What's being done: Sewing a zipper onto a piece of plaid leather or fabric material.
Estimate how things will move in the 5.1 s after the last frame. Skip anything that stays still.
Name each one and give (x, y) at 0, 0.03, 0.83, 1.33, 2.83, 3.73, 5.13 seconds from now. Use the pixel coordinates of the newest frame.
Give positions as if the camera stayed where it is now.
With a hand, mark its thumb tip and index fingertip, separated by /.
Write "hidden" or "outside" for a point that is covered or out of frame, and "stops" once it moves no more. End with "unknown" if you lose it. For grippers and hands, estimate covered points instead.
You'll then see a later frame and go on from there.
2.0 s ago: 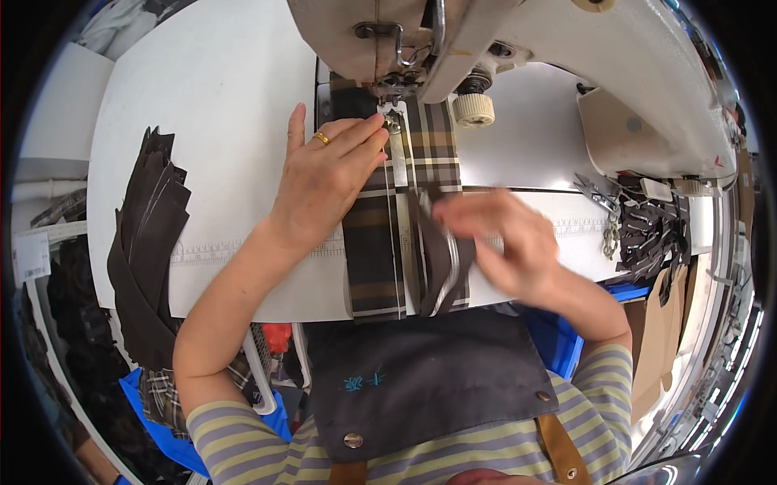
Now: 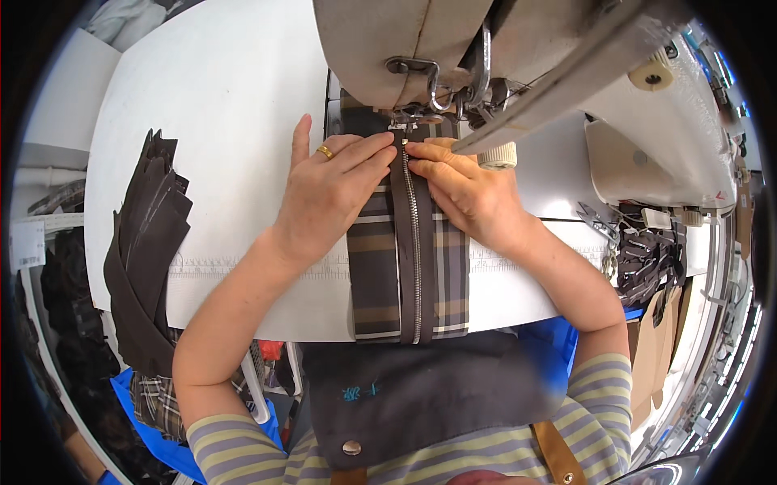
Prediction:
dark zipper with metal teeth: (415, 236) (415, 236) (427, 242) (430, 231) (412, 247) stops
plaid fabric panel: (407, 249) (406, 248) (412, 242) (413, 228) (437, 258) stops
dark fabric strip: hidden hidden (140, 299) (147, 295) (370, 253) stops
left hand: (380, 175)/(387, 155) (380, 175)/(387, 155) (389, 172)/(403, 152) (113, 240)/(106, 228) (369, 175)/(394, 154) (369, 170)/(395, 149) (366, 175)/(392, 157)
right hand: (436, 183)/(419, 165) (437, 183)/(419, 166) (435, 172)/(426, 157) (432, 170)/(426, 155) (417, 187)/(418, 166) stops

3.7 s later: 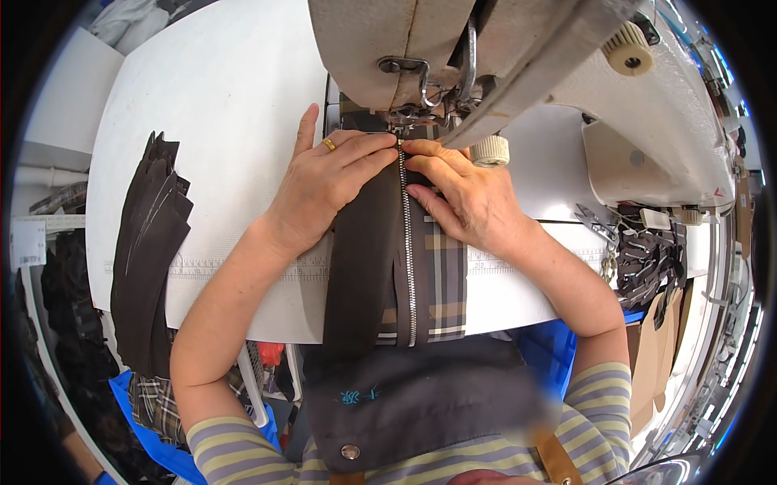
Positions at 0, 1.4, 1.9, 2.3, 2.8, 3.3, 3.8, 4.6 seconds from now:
plaid fabric panel: (437, 257) (438, 259) (440, 256) (439, 253) (438, 252) (438, 247) (438, 240) (436, 240)
left hand: (367, 174)/(392, 153) (364, 179)/(389, 160) (366, 179)/(390, 159) (361, 185)/(393, 158) (364, 189)/(396, 155) (350, 175)/(397, 150) stops
right hand: (417, 187)/(417, 164) (415, 191)/(406, 164) (417, 191)/(407, 166) (432, 171)/(431, 147) (407, 187)/(422, 141) (439, 200)/(448, 155) (738, 176)/(732, 168) (734, 193)/(726, 182)

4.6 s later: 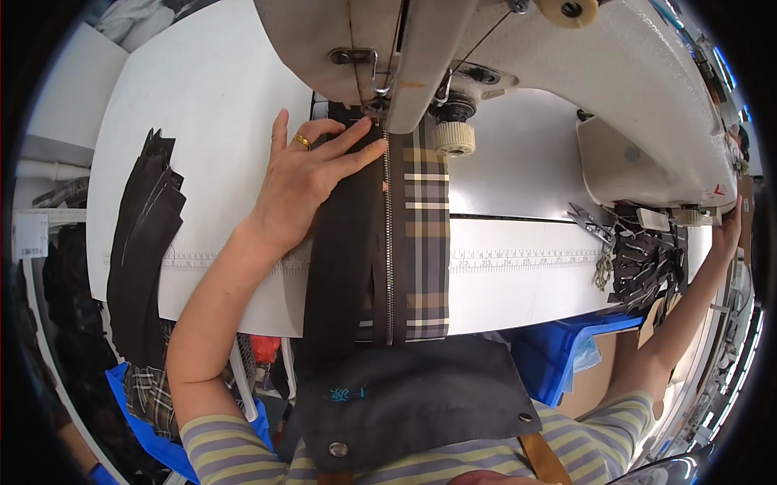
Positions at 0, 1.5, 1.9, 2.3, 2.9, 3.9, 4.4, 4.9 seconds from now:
dark zipper with metal teeth: (388, 230) (391, 232) (391, 229) (393, 230) (391, 228) (388, 240) (410, 250) (407, 245)
plaid fabric panel: (422, 238) (423, 241) (424, 238) (424, 239) (424, 236) (428, 255) stops
dark fabric strip: (341, 238) (345, 238) (346, 235) (347, 238) (348, 235) (351, 245) (349, 252) (349, 255)
left hand: (339, 172)/(381, 144) (334, 173)/(382, 150) (338, 175)/(384, 150) (346, 173)/(381, 149) (349, 171)/(381, 143) (338, 314)/(364, 290) (346, 316)/(361, 289) (356, 327)/(366, 304)
right hand: (737, 196)/(729, 185) (405, 165)/(410, 130) (401, 162)/(406, 130) (431, 162)/(410, 138) (433, 162)/(401, 131) (424, 358)/(420, 337) (427, 339)/(408, 331) (399, 337)/(384, 323)

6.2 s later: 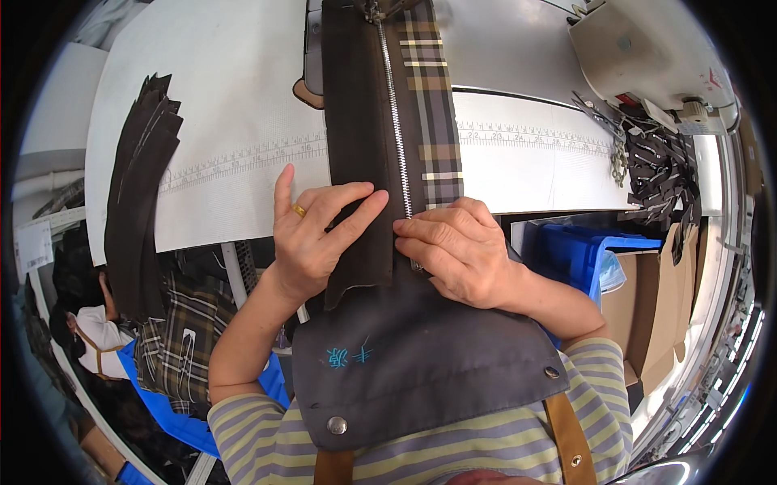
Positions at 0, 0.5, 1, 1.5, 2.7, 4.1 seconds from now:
dark zipper with metal teeth: (399, 139) (395, 136) (393, 130) (394, 138) (395, 131) (389, 50)
plaid fabric panel: (435, 145) (431, 141) (432, 130) (430, 135) (429, 125) (391, 123)
dark fabric strip: (358, 145) (358, 141) (359, 135) (361, 139) (363, 134) (349, 27)
left hand: (357, 221)/(380, 193) (369, 229)/(379, 195) (356, 226)/(378, 203) (371, 67)/(383, 48) (377, 87)/(372, 50) (369, 79)/(374, 39)
right hand: (416, 255)/(409, 241) (408, 259)/(402, 243) (410, 219)/(392, 183) (416, 233)/(395, 203) (419, 232)/(396, 197) (403, 85)/(386, 63)

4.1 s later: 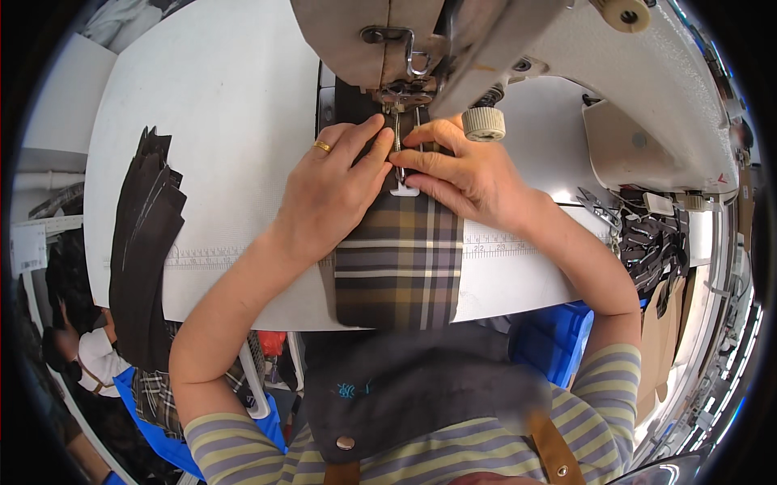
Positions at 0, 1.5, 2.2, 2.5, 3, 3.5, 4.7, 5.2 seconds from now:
plaid fabric panel: (398, 218) (394, 191) (391, 194) (393, 194) (393, 193) (391, 192) (389, 178) (391, 177)
dark fabric strip: (362, 112) (358, 92) (354, 94) (355, 97) (357, 95) (357, 88) (361, 90) (362, 92)
left hand: (379, 172)/(387, 130) (373, 139)/(385, 123) (372, 147)/(379, 124) (370, 143)/(380, 128) (371, 139)/(380, 129) (375, 123)/(373, 114) (376, 115)/(374, 109) (374, 117)/(372, 111)
right hand: (413, 183)/(399, 160) (426, 110)/(412, 121) (410, 144)/(410, 124) (408, 138)/(413, 123) (410, 139)/(413, 129) (418, 143)/(418, 126) (400, 242)/(399, 227) (407, 244)/(405, 231)

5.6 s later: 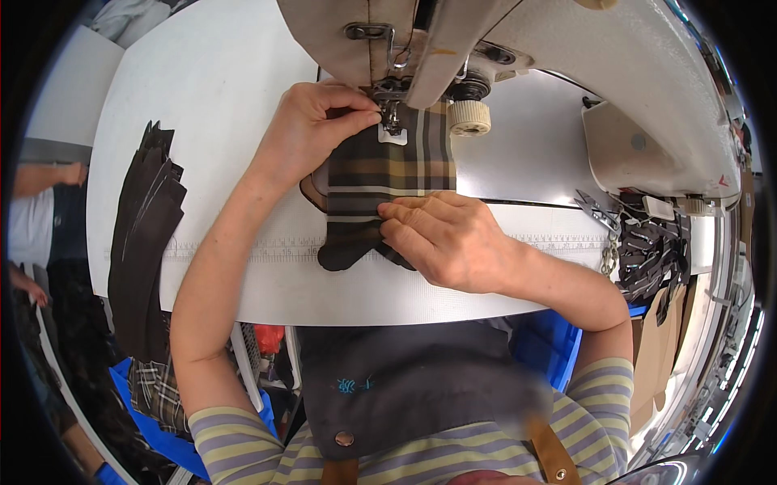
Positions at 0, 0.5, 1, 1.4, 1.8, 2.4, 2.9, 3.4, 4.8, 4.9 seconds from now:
plaid fabric panel: (388, 176) (386, 178) (384, 183) (385, 191) (384, 192) (385, 182) stops
left hand: (373, 117)/(371, 111) (372, 125)/(374, 117) (363, 139)/(375, 126) (359, 142)/(375, 130) (362, 140)/(375, 128) (353, 133)/(375, 120) (352, 125)/(374, 114) stops
right hand: (402, 243)/(402, 228) (397, 243)/(397, 228) (401, 233)/(396, 216) (420, 151)/(399, 135) (421, 154)/(399, 136) (425, 143)/(415, 131) (428, 135)/(420, 124) unknown

